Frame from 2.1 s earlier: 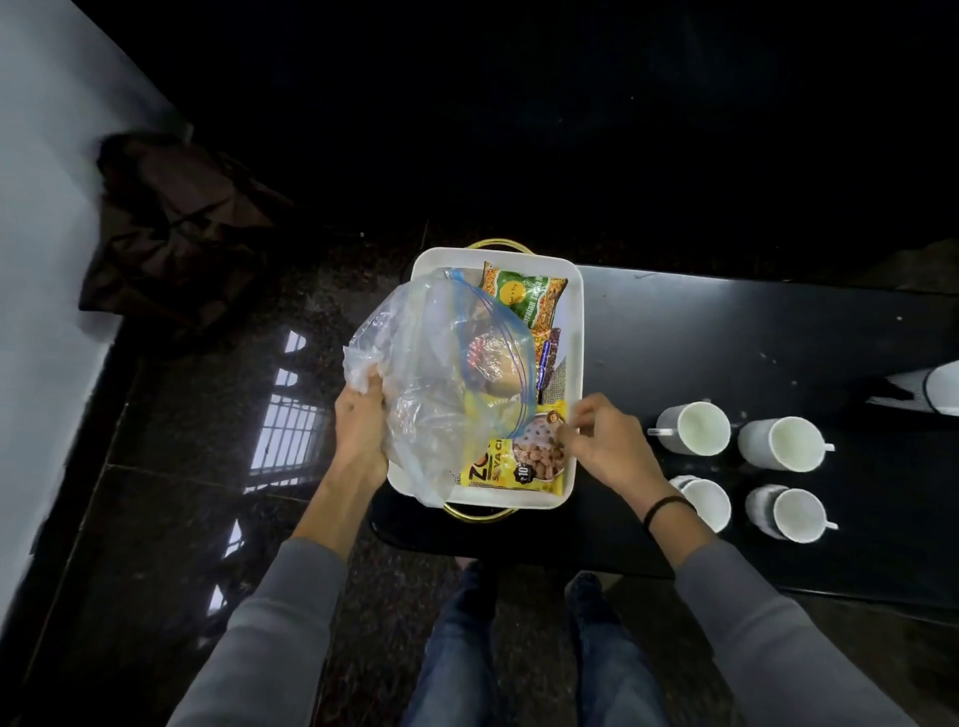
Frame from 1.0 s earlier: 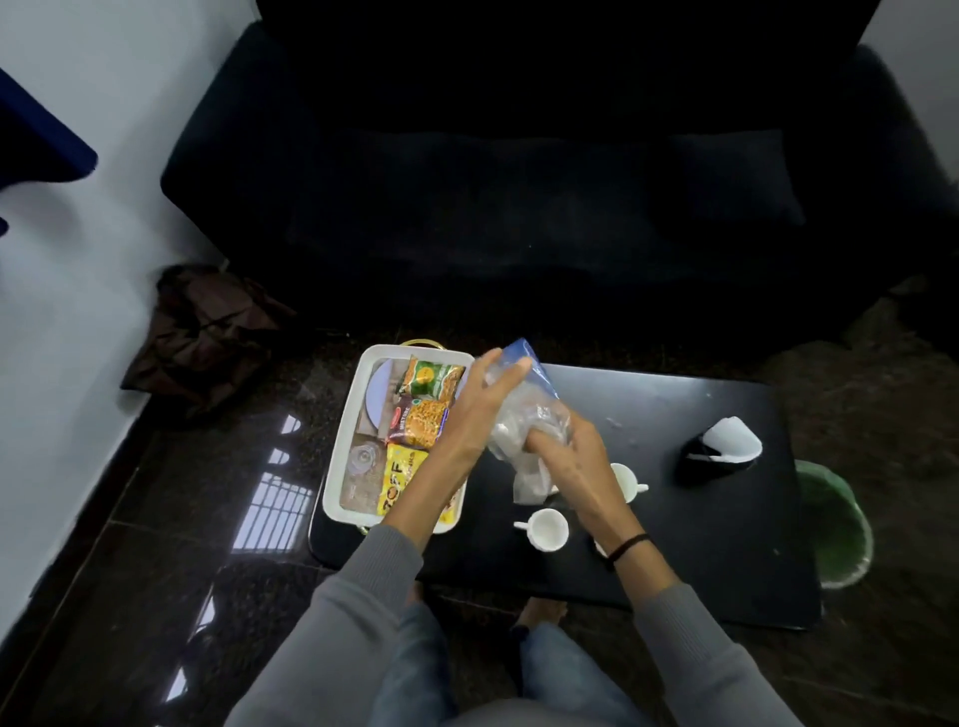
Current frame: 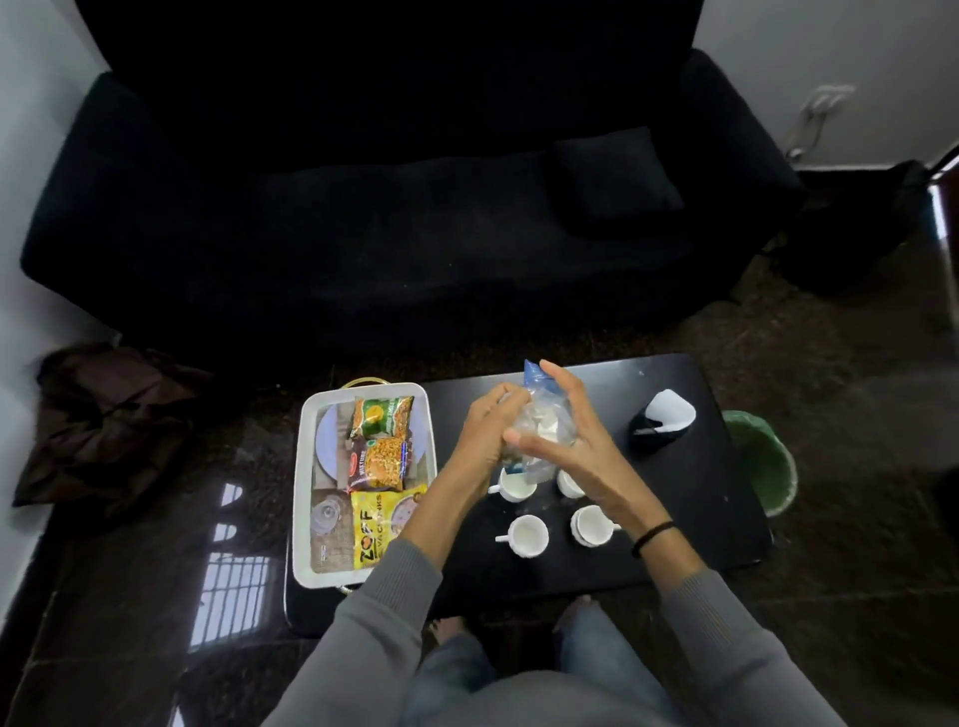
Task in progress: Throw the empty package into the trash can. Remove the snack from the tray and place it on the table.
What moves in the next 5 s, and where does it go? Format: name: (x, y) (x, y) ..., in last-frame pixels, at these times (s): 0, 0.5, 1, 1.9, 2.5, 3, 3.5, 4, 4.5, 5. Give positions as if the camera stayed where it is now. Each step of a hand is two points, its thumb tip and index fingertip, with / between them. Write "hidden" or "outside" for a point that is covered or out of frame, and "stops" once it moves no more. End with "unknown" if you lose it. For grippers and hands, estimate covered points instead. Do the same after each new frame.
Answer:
clear plastic zip bag with blue seal: (542, 420) (715, 456) (803, 479) (771, 457) (787, 435) hidden hidden hidden hidden hidden
left hand: (528, 396)/(535, 410) (697, 427)/(690, 437) (791, 457)/(792, 457) (767, 458)/(759, 449) (776, 443)/(781, 435) (725, 394)/(734, 383) (514, 405)/(523, 398) (379, 460)/(384, 452) (379, 504)/(362, 520) (377, 496)/(374, 490)
right hand: (510, 438)/(537, 363) (691, 474)/(707, 417) (796, 475)/(797, 463) (768, 460)/(788, 456) (783, 447)/(787, 444) (727, 398)/(733, 387) (519, 404)/(518, 394) (403, 466)/(405, 461) (403, 500)/(408, 484) (400, 513)/(405, 485)

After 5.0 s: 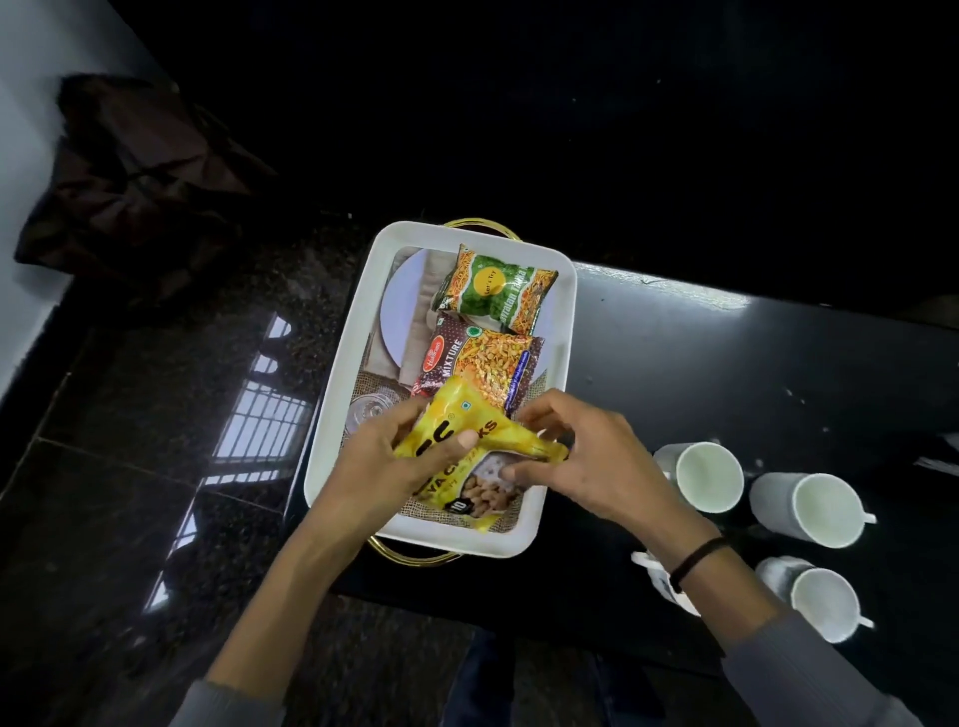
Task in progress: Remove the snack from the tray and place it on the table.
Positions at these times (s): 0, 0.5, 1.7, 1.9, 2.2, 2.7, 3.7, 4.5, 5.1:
yellow Zoff soya chunks packet: (474, 453) (566, 364) (735, 348) (736, 347) (668, 343) (660, 338) stops
brown Haldiram's mixture packet: (479, 364) (479, 364) (479, 364) (479, 364) (479, 364) (479, 364) (470, 379) (457, 395) (595, 347)
left hand: (473, 435)/(467, 420) (544, 347)/(516, 320) (723, 388)/(691, 318) (704, 393)/(703, 322) (638, 346)/(630, 330) (646, 355)/(639, 307) (459, 386)/(412, 367) (458, 368)/(441, 372) (600, 325)/(584, 303)
right hand: (500, 473)/(517, 425) (612, 383)/(595, 379) (746, 354)/(728, 344) (725, 360)/(725, 340) (687, 331)/(697, 332) (673, 361)/(659, 317) (498, 385)/(491, 360) (490, 389)/(481, 382) (600, 345)/(605, 316)

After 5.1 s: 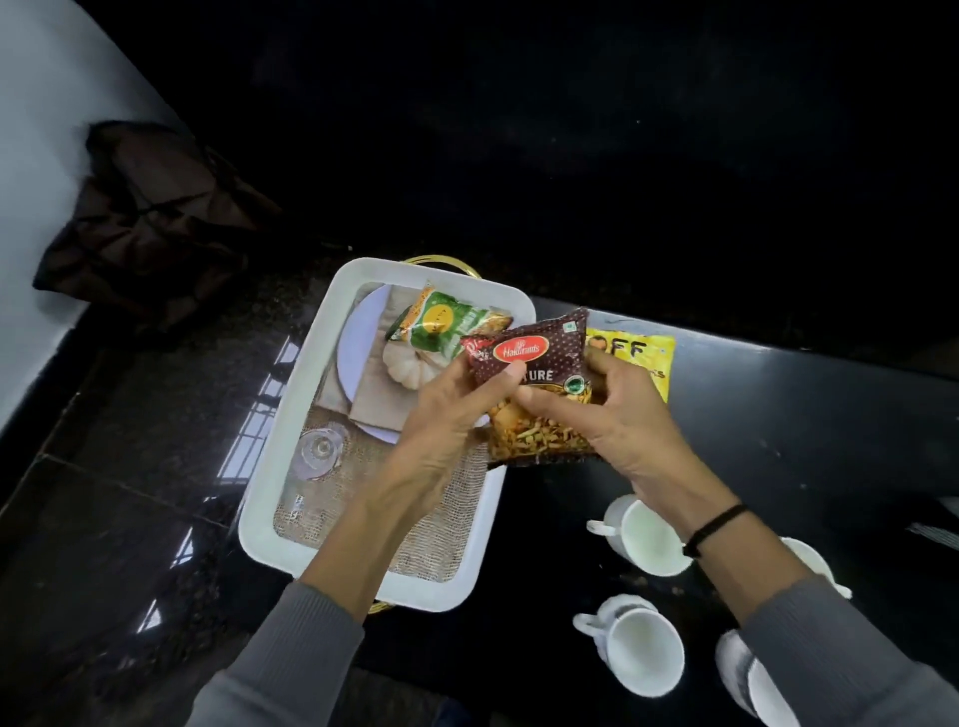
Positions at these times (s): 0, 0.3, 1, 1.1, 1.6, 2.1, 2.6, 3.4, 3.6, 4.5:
yellow Zoff soya chunks packet: (635, 367) (635, 367) (635, 367) (635, 367) (621, 383) (612, 386) stops
brown Haldiram's mixture packet: (532, 390) (636, 410) (771, 413) (769, 417) (737, 417) (731, 405) (732, 413) stops
green snack packet: (448, 325) (448, 325) (448, 325) (448, 325) (448, 325) (448, 325) (448, 325) (433, 347) (439, 356) (724, 376)
left hand: (524, 368)/(518, 344) (641, 367)/(617, 369) (757, 423)/(746, 381) (758, 423)/(739, 385) (680, 411)/(680, 371) (668, 419)/(667, 368) (643, 411)/(646, 353) (433, 329)/(416, 341) (446, 353)/(422, 341) (754, 363)/(734, 392)
right hand: (520, 390)/(539, 358) (648, 370)/(633, 393) (779, 395)/(762, 394) (784, 388)/(767, 399) (736, 440)/(734, 391) (699, 449)/(697, 385) (669, 429)/(660, 368) (442, 406)/(440, 335) (435, 394)/(434, 332) (761, 355)/(728, 390)

